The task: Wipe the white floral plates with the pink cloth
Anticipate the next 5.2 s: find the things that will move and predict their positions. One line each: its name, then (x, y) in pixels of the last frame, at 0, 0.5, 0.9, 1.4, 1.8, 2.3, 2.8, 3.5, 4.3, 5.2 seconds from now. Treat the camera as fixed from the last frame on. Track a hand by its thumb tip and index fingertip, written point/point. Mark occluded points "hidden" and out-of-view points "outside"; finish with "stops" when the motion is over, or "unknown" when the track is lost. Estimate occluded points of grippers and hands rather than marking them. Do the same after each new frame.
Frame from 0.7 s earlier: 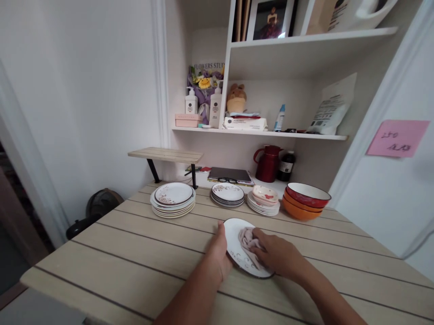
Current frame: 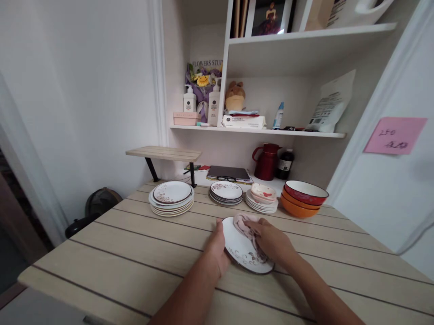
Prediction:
pink cloth: (248, 232) (236, 249) (249, 256) (249, 242) (229, 233) (233, 239) (227, 226) (254, 243) hidden (243, 233)
right hand: (262, 236)/(246, 224) (238, 249)/(231, 240) (255, 259)/(245, 247) (255, 245)/(250, 234) (234, 237)/(231, 225) (238, 244)/(236, 234) (232, 239)/(225, 229) (267, 248)/(257, 245) unknown

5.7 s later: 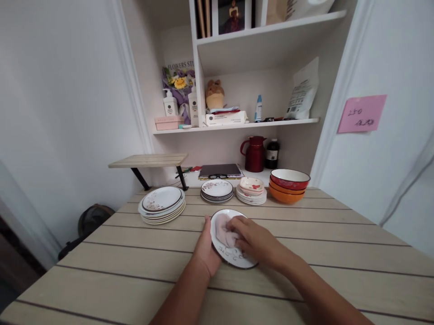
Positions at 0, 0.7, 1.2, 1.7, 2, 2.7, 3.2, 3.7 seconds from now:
pink cloth: (227, 230) (234, 220) (225, 226) (224, 240) (237, 230) (229, 223) (229, 245) (235, 254)
right hand: (242, 244)/(230, 232) (246, 238)/(235, 223) (233, 240)/(225, 224) (230, 253)/(224, 236) (241, 229)/(240, 226) (239, 226)/(231, 220) (229, 245)/(225, 238) (255, 259)/(242, 257)

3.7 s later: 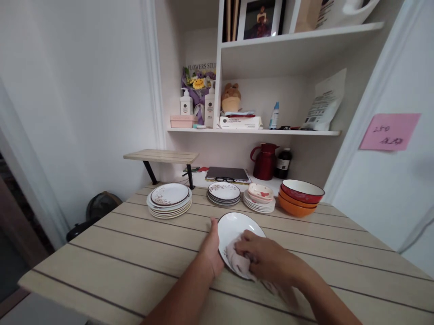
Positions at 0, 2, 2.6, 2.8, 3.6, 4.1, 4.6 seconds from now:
pink cloth: (240, 258) (246, 239) (253, 246) (254, 244) (253, 241) (264, 244) (304, 233)
left hand: (218, 217)/(242, 223) (217, 217)/(237, 222) (217, 217)/(237, 223) (218, 217)/(237, 224) (222, 218)/(234, 220) (222, 218)/(233, 222) (220, 219)/(230, 223)
right hand: (260, 266)/(246, 262) (257, 235)/(249, 235) (262, 222)/(261, 206) (270, 220)/(270, 212) (267, 233)/(273, 239) (277, 214)/(276, 217) (320, 199)/(314, 196)

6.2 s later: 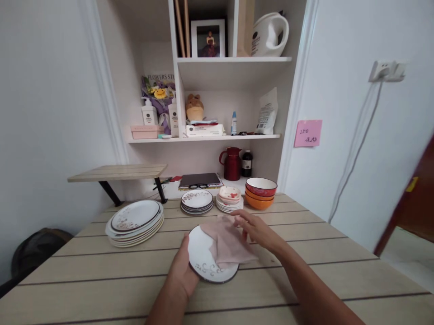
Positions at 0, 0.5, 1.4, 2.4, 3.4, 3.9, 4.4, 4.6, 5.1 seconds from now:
pink cloth: (228, 241) (228, 242) hidden (251, 223) (206, 249) (208, 250) (213, 270) (203, 251) (215, 276)
left hand: (194, 234)/(206, 234) (194, 234)/(206, 235) (195, 234)/(205, 235) (195, 234)/(204, 236) (195, 234)/(210, 235) (194, 233)/(212, 234) (194, 232)/(215, 236) (193, 231)/(212, 231) (192, 231)/(217, 237)
right hand: (238, 223)/(230, 218) (234, 222)/(234, 227) unknown

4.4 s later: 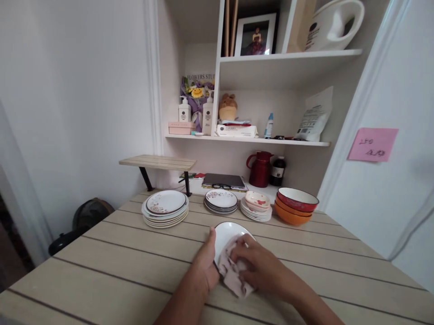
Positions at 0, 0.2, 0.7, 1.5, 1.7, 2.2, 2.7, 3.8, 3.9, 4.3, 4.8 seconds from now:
white floral plate with dark rim: (236, 253) (239, 257) (239, 253) (240, 261) stops
pink cloth: (235, 270) (225, 248) (237, 276) (226, 240) (251, 260) (239, 245) (225, 243) (253, 271) (248, 281) (238, 238) (224, 245)
right hand: (247, 276)/(234, 265) (233, 257)/(221, 245) (250, 278)/(233, 271) (237, 249)/(224, 236) (262, 259)/(251, 256) (251, 250)/(239, 242) (234, 250)/(222, 238) (268, 279)/(257, 273) (260, 289)/(249, 282) (248, 251)/(239, 242) (234, 259)/(224, 247)

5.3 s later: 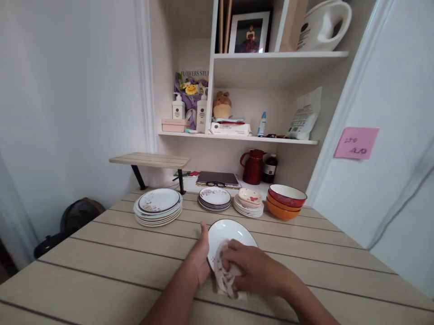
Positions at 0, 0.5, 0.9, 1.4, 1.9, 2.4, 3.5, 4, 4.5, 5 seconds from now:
pink cloth: (229, 273) (241, 253) (217, 243) (240, 253) (216, 243) (237, 278) (230, 238) (217, 233) (220, 254) (237, 269)
left hand: (208, 223)/(233, 236) (210, 223)/(233, 232) (209, 222)/(232, 231) (210, 223)/(233, 232) (207, 223)/(231, 231) (207, 223)/(233, 233) (208, 223)/(231, 229) (208, 221)/(229, 226) (208, 223)/(231, 233) (209, 223)/(231, 233)
right hand: (240, 288)/(228, 274) (251, 260)/(243, 250) (225, 259)/(216, 242) (250, 257)/(242, 247) (224, 256)/(215, 242) (244, 283)/(238, 274) (237, 249)/(233, 236) (221, 249)/(216, 230) (230, 269)/(220, 253) (249, 275)/(241, 262)

